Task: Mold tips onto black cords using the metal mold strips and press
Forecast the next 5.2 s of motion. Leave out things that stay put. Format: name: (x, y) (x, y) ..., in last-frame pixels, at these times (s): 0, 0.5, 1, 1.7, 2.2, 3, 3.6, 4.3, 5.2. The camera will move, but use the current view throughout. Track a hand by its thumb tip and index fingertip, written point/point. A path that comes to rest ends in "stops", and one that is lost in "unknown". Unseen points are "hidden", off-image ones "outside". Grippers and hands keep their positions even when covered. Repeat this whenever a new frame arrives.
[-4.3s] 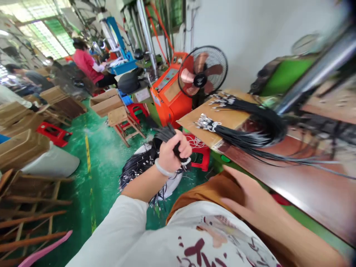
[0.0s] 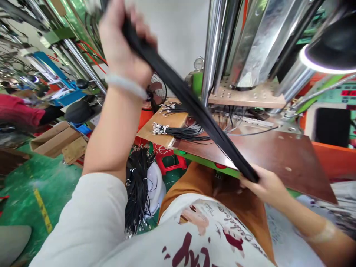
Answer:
long tied bundle of black cords: (192, 106) (215, 133) (220, 140) (226, 144) stops
small bunch of black cords: hidden hidden hidden hidden (260, 138) (269, 136) (241, 138) (231, 123) (246, 164)
right hand: (240, 176)/(241, 174) (269, 153)/(264, 146) unknown

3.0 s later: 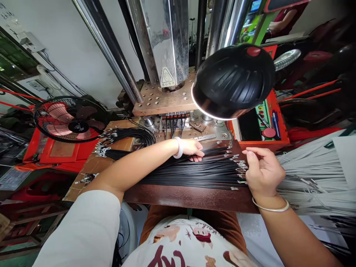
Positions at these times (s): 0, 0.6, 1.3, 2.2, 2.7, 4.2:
small bunch of black cords: (210, 151) (188, 162) (177, 146) (199, 195) (199, 199) (187, 190)
left hand: (206, 157)/(200, 157) (194, 148)/(202, 149) (190, 139)/(193, 136) (180, 162)/(186, 163) (184, 166)/(186, 168) (152, 147)/(155, 146)
right hand: (248, 154)/(246, 150) (199, 146)/(189, 143) (189, 151)/(190, 148) (186, 165)/(184, 164) (187, 165)/(183, 165) (223, 165)/(224, 168)

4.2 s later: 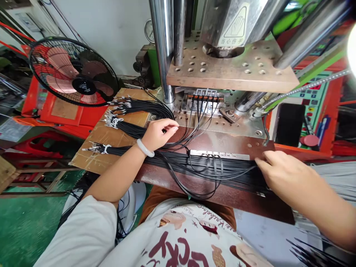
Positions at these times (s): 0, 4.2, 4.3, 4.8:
left hand: (177, 128)/(178, 128) (134, 111)/(138, 108) (136, 109)/(138, 106) (139, 110)/(141, 109)

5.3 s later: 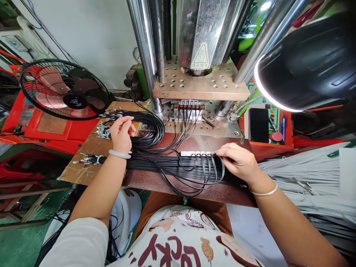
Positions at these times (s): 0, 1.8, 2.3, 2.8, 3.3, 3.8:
slotted metal mold strip: (189, 107) (189, 107) (191, 117) (193, 129) (202, 122) (201, 122)
small bunch of black cords: (181, 135) (181, 135) (186, 139) (190, 143) (193, 137) (187, 138)
gray plastic runner scrap: (190, 102) hidden (218, 126) hidden hidden hidden
left hand: (131, 120)/(133, 119) (170, 121)/(175, 113) unknown
right hand: (223, 155)/(217, 156) (215, 124)/(213, 120) (218, 124)/(212, 119) unknown

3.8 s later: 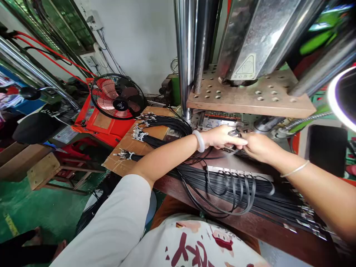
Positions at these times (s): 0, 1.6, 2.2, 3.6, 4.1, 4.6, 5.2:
slotted metal mold strip: (239, 174) (224, 118) (224, 118) hidden hidden hidden hidden
slotted metal mold strip: (236, 136) (237, 149) stops
small bunch of black cords: (222, 206) (213, 142) (213, 145) (217, 141) stops
small bunch of black cords: (217, 151) (180, 133) (180, 133) (180, 133) (180, 133) hidden hidden
left hand: (258, 143)/(242, 149) (209, 111)/(216, 109) unknown
right hand: (241, 143)/(237, 141) (247, 114)/(240, 117) (240, 121)/(230, 117) (264, 230)/(257, 220) (261, 231)/(246, 228) (259, 156)/(257, 149) (299, 154)/(290, 147)

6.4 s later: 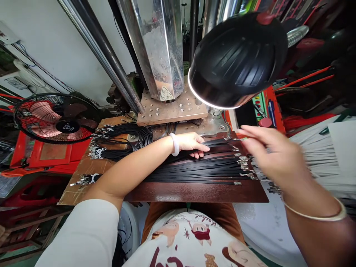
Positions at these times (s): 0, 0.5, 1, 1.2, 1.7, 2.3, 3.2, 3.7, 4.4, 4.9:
small bunch of black cords: (217, 145) (186, 150) (174, 141) (179, 144) (197, 182) (190, 189) (192, 184) (192, 189) (190, 189) (186, 188)
left hand: (211, 152)/(205, 153) (195, 139)/(202, 141) (190, 135)/(192, 135) (188, 136)/(192, 134) (186, 150)/(188, 151) (182, 147)/(189, 147) (182, 150)/(191, 148) (188, 153)/(192, 155) (179, 150)/(186, 151) (181, 144)/(187, 144)
right hand: (230, 145)/(226, 130) (193, 138)/(191, 136) (191, 150)/(190, 143) (190, 145)/(192, 149) (198, 154)/(194, 155) (199, 160)/(197, 159) (205, 153)/(202, 154) (208, 157)/(199, 158) (210, 152)/(205, 153) (208, 153)/(203, 150)

